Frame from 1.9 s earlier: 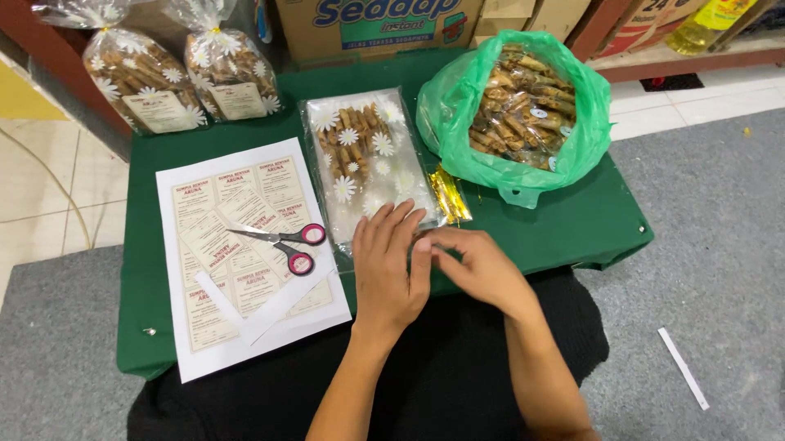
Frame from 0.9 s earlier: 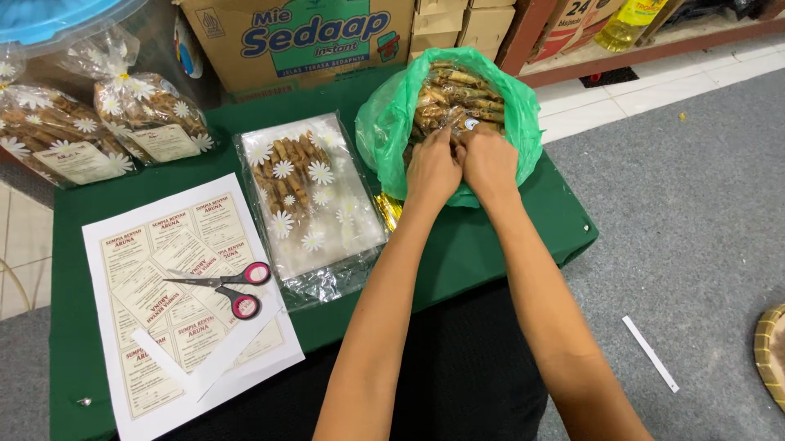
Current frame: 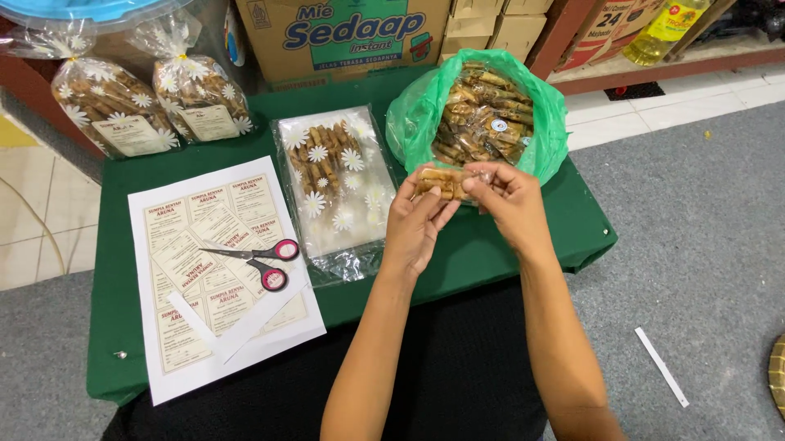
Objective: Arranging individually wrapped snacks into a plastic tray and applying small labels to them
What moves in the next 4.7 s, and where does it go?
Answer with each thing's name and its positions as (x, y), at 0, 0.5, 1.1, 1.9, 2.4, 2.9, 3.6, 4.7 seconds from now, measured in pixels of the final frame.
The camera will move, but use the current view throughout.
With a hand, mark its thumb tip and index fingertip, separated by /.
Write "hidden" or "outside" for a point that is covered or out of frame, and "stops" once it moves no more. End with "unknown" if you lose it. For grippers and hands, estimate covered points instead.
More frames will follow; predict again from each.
small wrapped snack packet: (446, 184) (449, 227) (395, 267) (363, 235) (347, 215) (343, 194) (339, 182) hidden
left hand: (437, 188)/(429, 164) (437, 233)/(428, 206) (344, 282)/(361, 271) (348, 272)/(355, 234) (363, 269)/(356, 235) (359, 271)/(353, 236) (355, 271)/(355, 239) (468, 170)/(466, 148)
right hand: (468, 187)/(471, 167) (476, 226)/(482, 216) (420, 277)/(418, 277) (373, 261)/(360, 253) (345, 284)/(362, 239) (337, 242)/(350, 210) (330, 237)/(340, 204) (493, 154)/(485, 149)

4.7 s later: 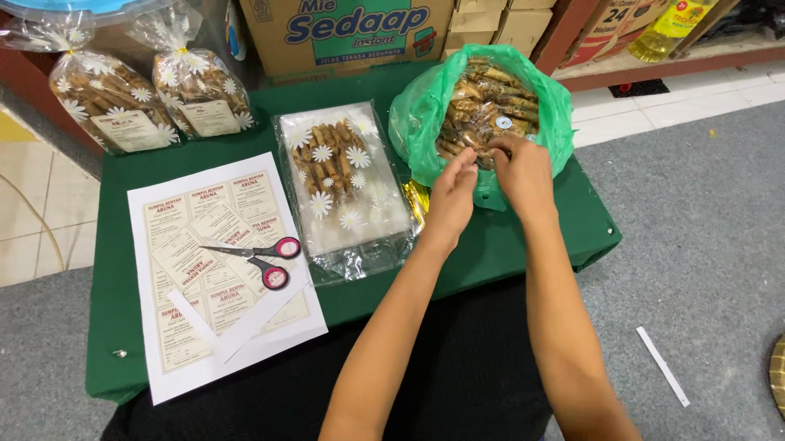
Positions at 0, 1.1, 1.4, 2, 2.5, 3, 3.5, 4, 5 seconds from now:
small wrapped snack packet with round sticker: (476, 151) (471, 154) (458, 191) (422, 283) (393, 282) (389, 264) (374, 258) (386, 276) (369, 223)
left hand: (472, 170)/(470, 148) (465, 148)/(463, 145) (450, 187)/(446, 187) (411, 279)/(401, 257) (381, 278)/(373, 261) (360, 279)/(364, 267) (367, 269)/(366, 243) (354, 287)/(357, 260) (364, 277)/(356, 241)
right hand: (497, 153)/(489, 149) (495, 151)/(486, 147) (476, 204)/(480, 184) (462, 289)/(450, 274) (412, 300)/(405, 295) (409, 284)/(397, 290) (385, 288)/(373, 270) (404, 306)/(402, 289) (371, 286)/(379, 242)

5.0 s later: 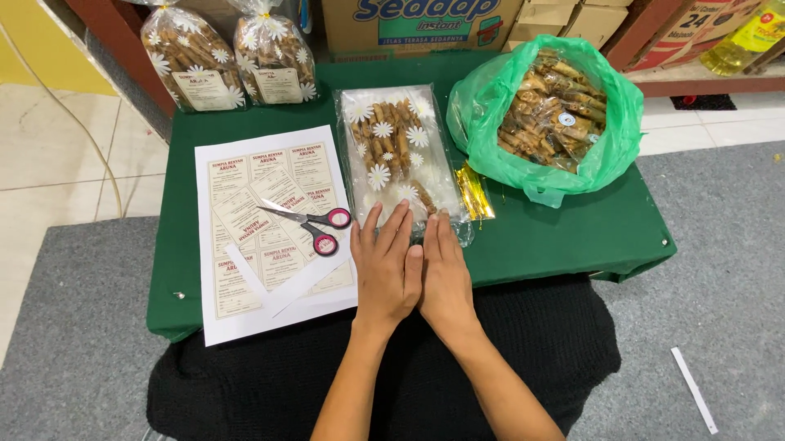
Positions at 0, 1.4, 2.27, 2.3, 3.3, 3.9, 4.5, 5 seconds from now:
small wrapped snack packet with round sticker: (424, 198) (410, 162) hidden hidden hidden hidden hidden hidden
small wrapped snack packet with round sticker: (567, 121) (567, 121) (567, 121) (567, 121) (564, 122) (560, 125) (514, 214) (477, 227)
left hand: (420, 247)/(413, 212) (416, 246)/(412, 212) (449, 224)/(449, 209) (453, 222)/(454, 205) (547, 127)/(543, 118) (564, 131)/(547, 120) (516, 220)/(528, 198) (460, 246)/(479, 226)
right hand: (418, 260)/(432, 218) (406, 209)/(414, 178) (444, 235)/(436, 224) (449, 235)/(443, 225) (577, 159)/(578, 153) (567, 179)/(573, 153) (530, 213)/(558, 172) (493, 244)/(495, 231)

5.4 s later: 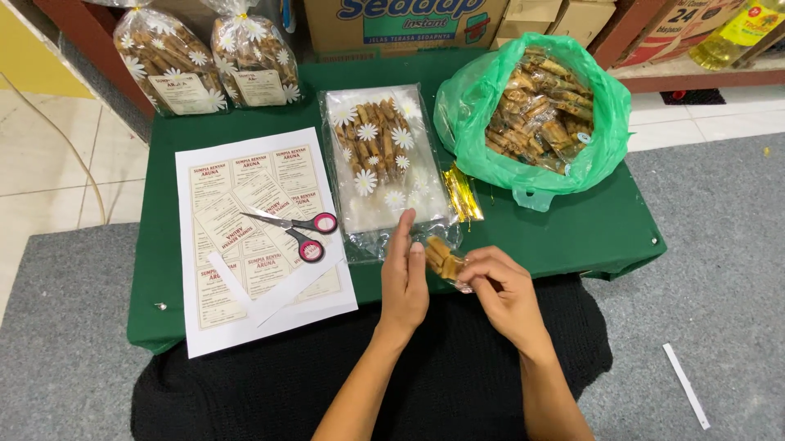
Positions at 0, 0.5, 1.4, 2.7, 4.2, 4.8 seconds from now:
small wrapped snack packet with round sticker: (443, 260) (426, 229) (413, 182) (413, 171) hidden hidden
left hand: (417, 246)/(409, 210) (416, 236)/(417, 203) (417, 217)/(418, 193) (413, 195)/(409, 172) (499, 117)/(487, 97) (495, 115)/(481, 94)
right hand: (468, 274)/(457, 278) (443, 252)/(425, 246) (413, 228)/(419, 196) (404, 206)/(404, 176) (518, 95)/(517, 83) (516, 90)/(526, 80)

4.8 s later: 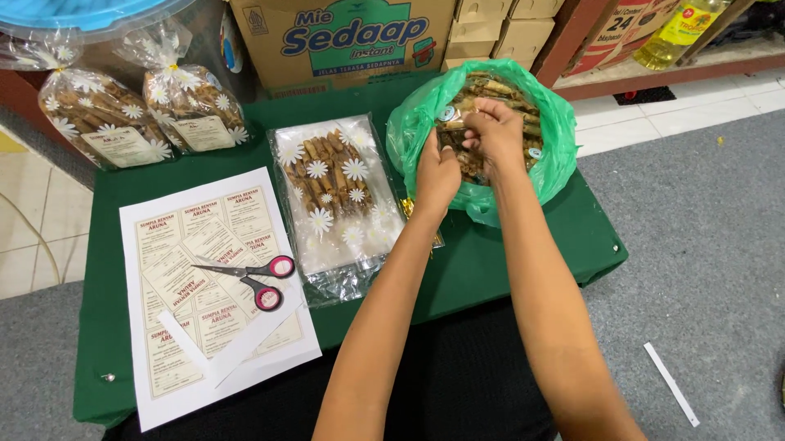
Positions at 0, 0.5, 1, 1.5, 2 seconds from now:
small wrapped snack packet with round sticker: (456, 119) (473, 183) (427, 269) (403, 275) (401, 285)
left hand: (446, 146)/(431, 125) (462, 191)/(444, 170) (427, 292)/(425, 276) (411, 314)/(419, 292) (386, 279)/(387, 245)
right hand: (466, 116)/(476, 105) (491, 193)/(494, 173) (433, 300)/(454, 271) (432, 291)/(433, 279) (421, 319)/(412, 308)

